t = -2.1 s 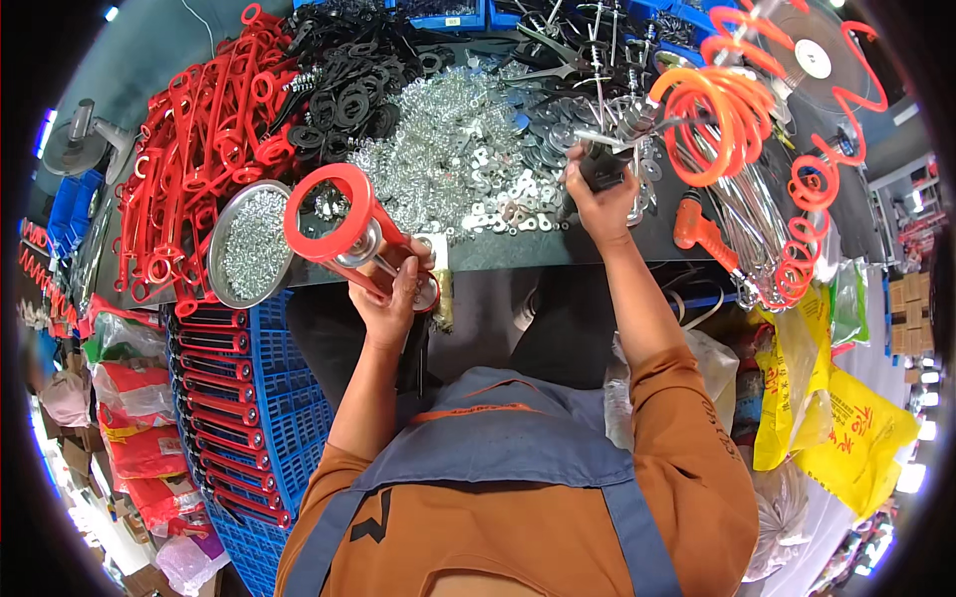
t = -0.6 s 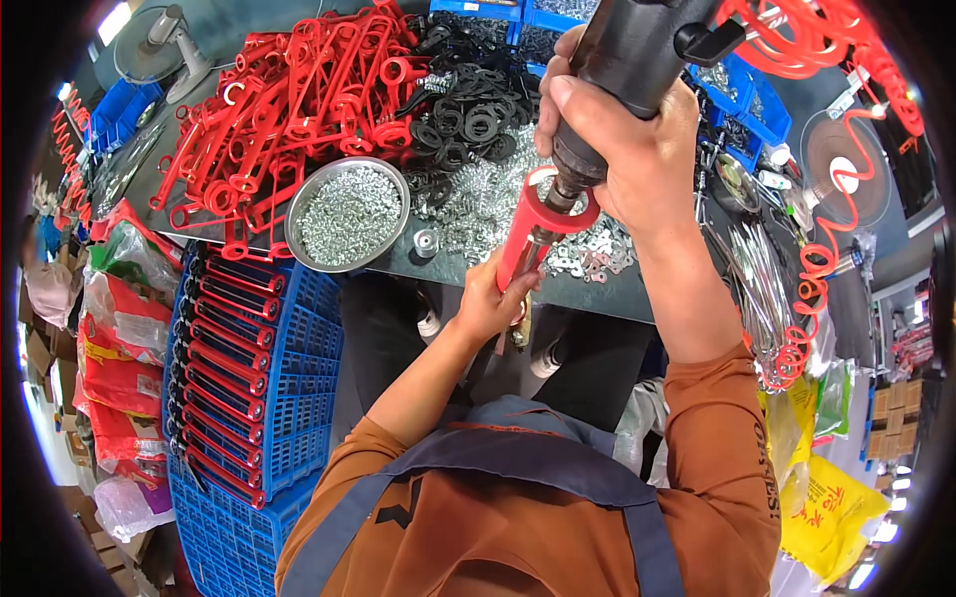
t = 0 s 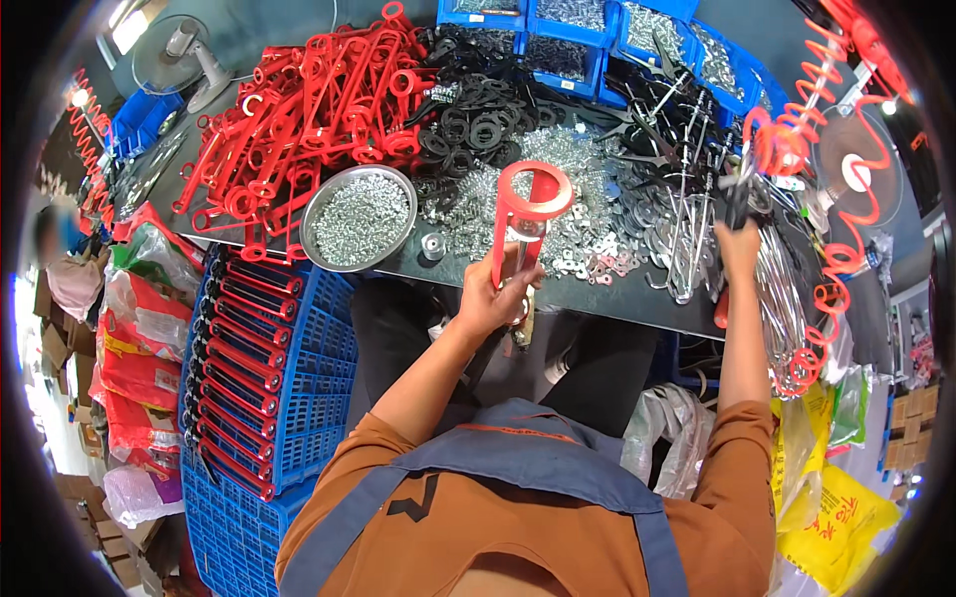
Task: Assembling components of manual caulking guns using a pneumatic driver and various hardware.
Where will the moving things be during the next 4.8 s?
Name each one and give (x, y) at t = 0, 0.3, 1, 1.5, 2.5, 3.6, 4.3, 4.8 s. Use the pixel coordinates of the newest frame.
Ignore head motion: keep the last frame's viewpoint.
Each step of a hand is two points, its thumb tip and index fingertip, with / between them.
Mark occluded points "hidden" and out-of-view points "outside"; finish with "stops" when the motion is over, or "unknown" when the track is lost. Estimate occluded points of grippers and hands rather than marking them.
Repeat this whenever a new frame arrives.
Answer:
red caulking gun with black handle: (520, 246) (376, 286) (333, 439) (226, 480) hidden (230, 481) stops
black pneumatic driver: (735, 206) (711, 253) stops
black gun handle with steel rod: hidden hidden hidden hidden (676, 159) (498, 360) (498, 349) (504, 346)
left hand: (525, 267)/(528, 262) (350, 262)/(389, 238) (321, 475)/(295, 428) (214, 464)/(209, 481) (215, 400)/(197, 395) (525, 345)/(519, 309) (484, 366)/(499, 319) (495, 335)/(497, 320)
right hand: (719, 220)/(733, 213) (607, 290)/(624, 244) (403, 398)/(350, 410) (423, 377)/(403, 356) (669, 204)/(669, 207) (540, 198)/(538, 188) (534, 310)/(524, 293) (533, 331)/(522, 310)

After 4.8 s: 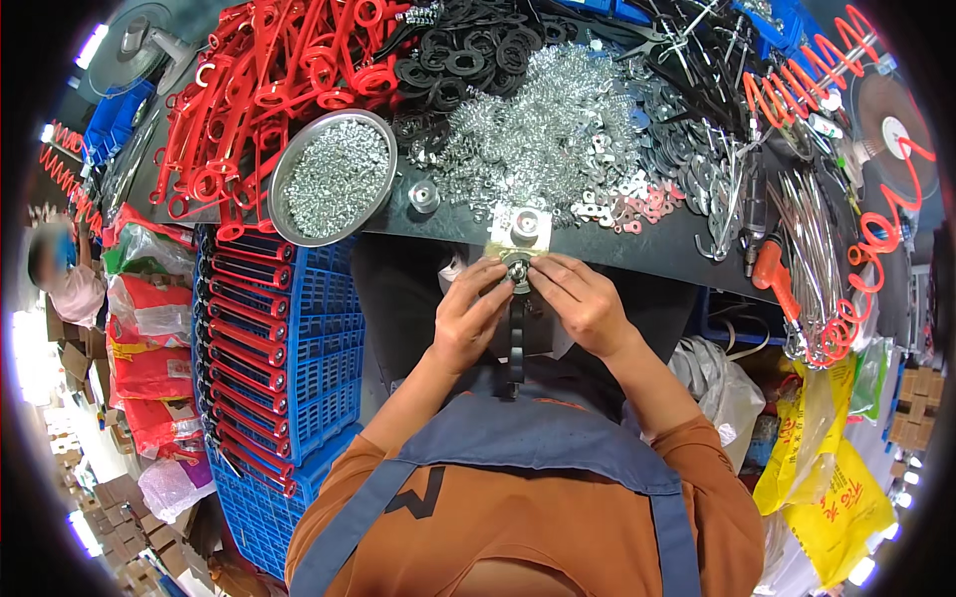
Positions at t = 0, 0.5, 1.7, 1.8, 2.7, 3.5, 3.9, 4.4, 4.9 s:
black gun handle with steel rod: (517, 321) (516, 323) (511, 342) stops
red caulking gun barrel frame: hidden hidden hidden (248, 119) (430, 200) (490, 205) (464, 216) (389, 257) (376, 287)
round metal backing plate: hidden hidden (700, 175) (674, 203) (609, 264) (512, 270) (513, 279) (485, 284) (466, 295)
left hand: (508, 297)/(509, 282) (516, 301)/(515, 294) (301, 183)/(286, 172) (277, 100)/(243, 92) (515, 303)/(510, 241) (520, 301)/(497, 252) (513, 306)/(510, 263) (492, 302)/(487, 264) (482, 315)/(458, 269)
right hand: (552, 295)/(539, 271) (544, 291)/(535, 267) (704, 179)/(704, 175) (690, 198)/(686, 202) (625, 269)/(619, 271) (528, 270)/(537, 277) (532, 282)/(544, 297) (766, 154)/(763, 155) (769, 131)/(765, 133)

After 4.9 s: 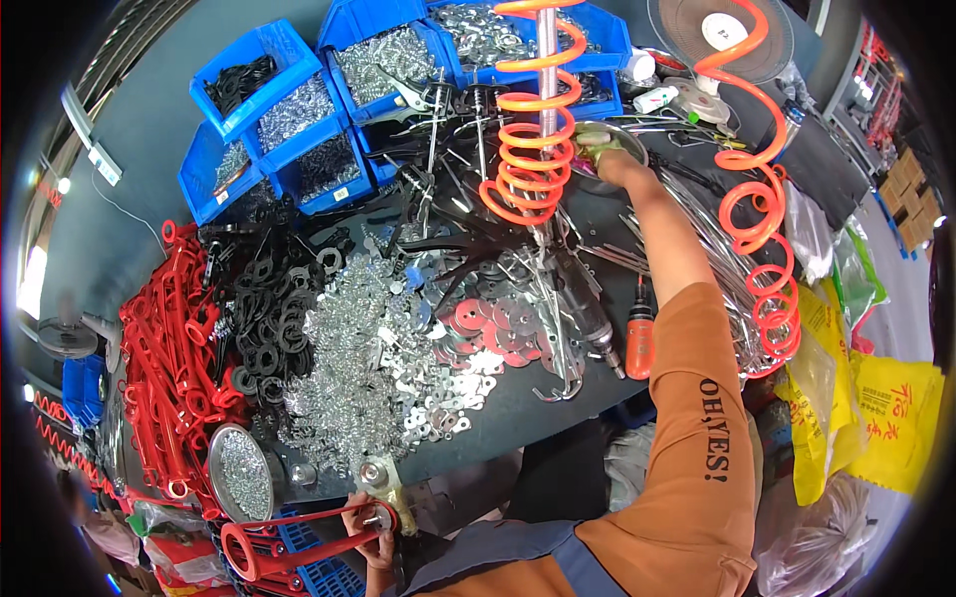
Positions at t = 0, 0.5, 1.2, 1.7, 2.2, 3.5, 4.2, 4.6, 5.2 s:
orange pneumatic screwdriver: (639, 343) (639, 343) (639, 343) (639, 343) (639, 343) (713, 315) (454, 576) (429, 578) (450, 558)
red caulking gun barrel frame: (306, 540) (303, 531) (308, 516) (309, 490) (306, 495) (289, 486) stops
small shiny magenta item: (580, 157) (592, 159) (610, 144) (501, 376) hidden hidden hidden hidden hidden
small silver screws: hidden hidden hidden hidden hidden (247, 443) (338, 536) (366, 541) hidden
left hand: (392, 533)/(365, 500) (392, 530)/(365, 496) (394, 521)/(363, 489) (401, 505)/(380, 487) (397, 513)/(378, 491) (241, 430)/(245, 430) (321, 534)/(331, 528) (349, 540)/(358, 536) (392, 537)/(384, 529)
right hand: (604, 166)/(604, 169) (604, 172)/(595, 157) (582, 166)/(585, 170) (514, 372)/(513, 356) (585, 152)/(601, 163) (710, 326)/(708, 302) (474, 591)/(461, 530) outside/(427, 564) (464, 572)/(448, 542)

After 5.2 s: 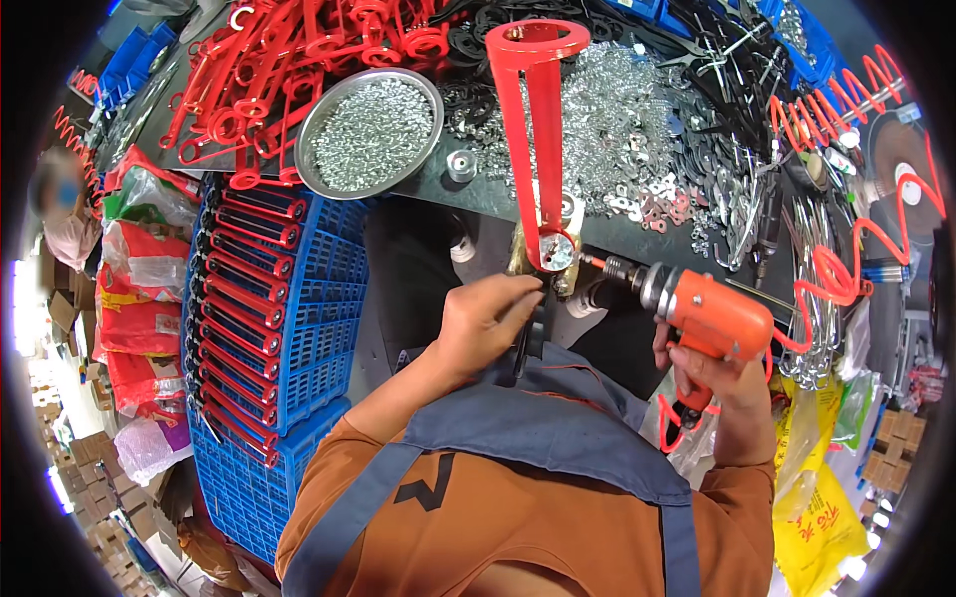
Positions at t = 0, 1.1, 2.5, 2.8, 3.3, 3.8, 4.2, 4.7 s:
orange pneumatic screwdriver: (714, 316) (621, 209) (664, 329) (665, 332) (665, 337) (658, 348) (645, 351) (666, 348)
red caulking gun barrel frame: (538, 142) (594, 171) stops
left hand: (532, 293)/(534, 278) (545, 284)/(553, 272) (494, 283)/(499, 288) (489, 282)/(495, 281) (498, 290)/(508, 292) (505, 289)/(512, 312) (502, 284)/(510, 311) (467, 224)/(466, 211)
right hand: (671, 352)/(669, 312) (654, 257)/(628, 234) (631, 375)/(625, 333) unknown

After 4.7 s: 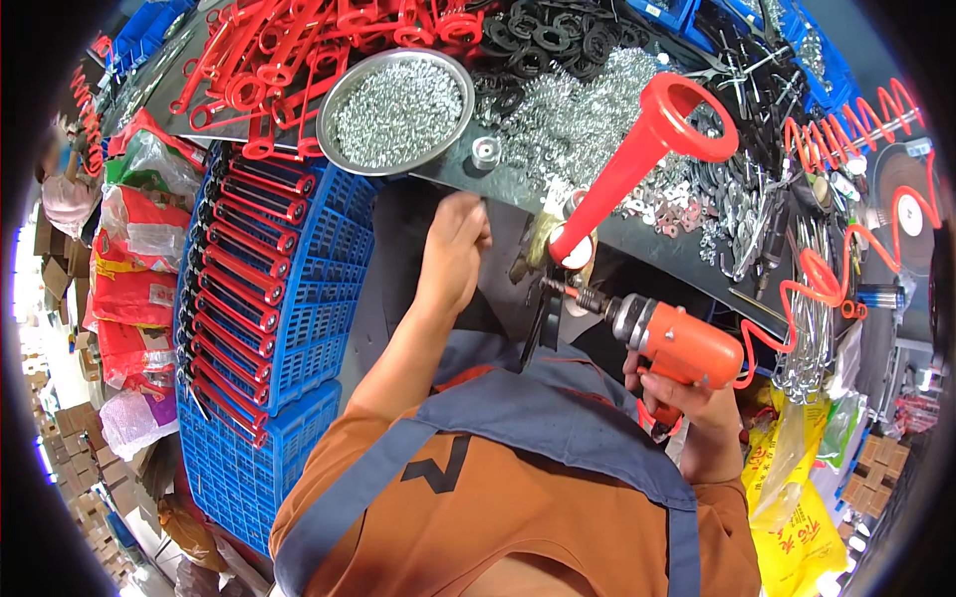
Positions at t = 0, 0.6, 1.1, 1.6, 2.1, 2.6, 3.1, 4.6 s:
orange pneumatic screwdriver: (684, 346) (681, 339) (670, 340) (672, 339) (670, 348) (685, 283) (643, 228) (785, 298)
black gun handle with steel rod: (541, 318) (541, 318) (541, 318) (541, 318) (541, 318) (542, 325) (542, 321) (388, 251)
red caulking gun barrel frame: (624, 172) (624, 172) (624, 172) (624, 172) (624, 172) (631, 166) (626, 174) (236, 173)
left hand: (488, 211)/(486, 198) (519, 258)/(529, 268) (514, 262)/(520, 285) (522, 260)/(519, 290) (526, 264)/(526, 299) (574, 276)/(566, 224) (580, 273)/(568, 225) (186, 209)/(247, 136)
right hand: (644, 375)/(644, 336) (641, 375)/(639, 335) (631, 377)/(628, 338) (633, 375)/(630, 339) (633, 383)/(630, 343) (660, 328)/(652, 274) (661, 283)/(647, 261) (597, 329)/(599, 322)

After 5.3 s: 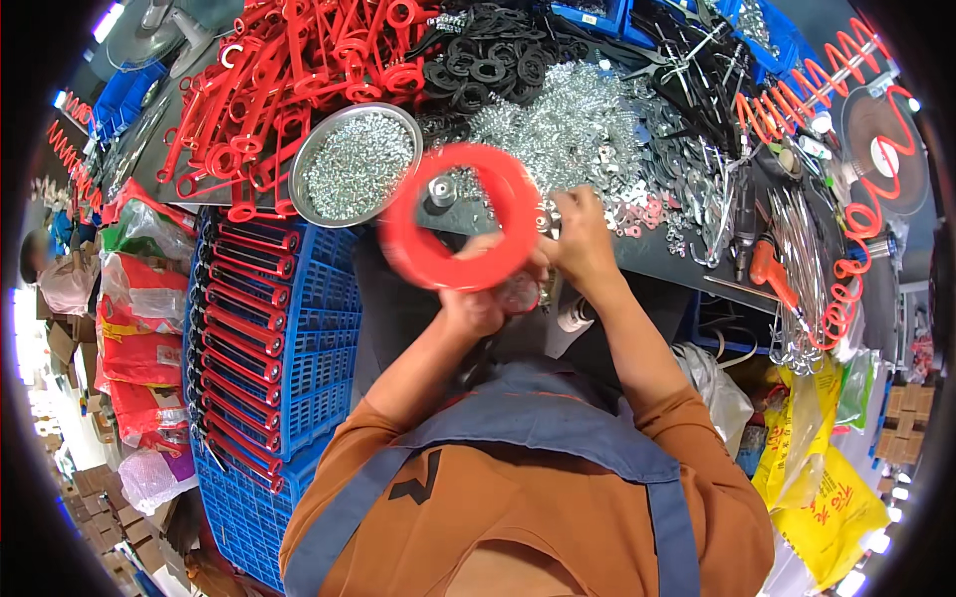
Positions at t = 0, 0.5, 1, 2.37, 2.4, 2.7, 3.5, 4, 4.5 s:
black pneumatic driver: (745, 221) (745, 221) (745, 221) (749, 196) (750, 196) (773, 237) (739, 202) (770, 7) outside
black gun handle with steel rod: (481, 355) (497, 347) (513, 331) (535, 315) (532, 318) (526, 321) (521, 320) hidden hidden
red caulking gun barrel frame: (475, 239) (549, 216) (504, 202) (518, 201) (516, 200) (517, 198) (529, 186) (553, 190) (570, 194)
round metal backing plate: (517, 294) hidden hidden (562, 264) (561, 264) (556, 264) (555, 263) hidden hidden
metal plunger disc: hidden (626, 208) (527, 171) (488, 194) (490, 195) (496, 199) (516, 186) (565, 194) (586, 209)
left hand: (456, 280)/(523, 248) (528, 267)/(546, 226) (513, 254)/(514, 219) (503, 251)/(524, 205) (505, 253)/(524, 205) (506, 261)/(522, 209) (515, 244)/(537, 213) (539, 242)/(558, 218) (547, 246)/(560, 216)
right hand: (535, 231)/(551, 203) (592, 221)/(603, 195) (547, 235)/(553, 196) (730, 211)/(749, 208) (734, 210)/(752, 209) (736, 218)/(750, 209) (705, 186)/(714, 184) outside (612, 31)/outside

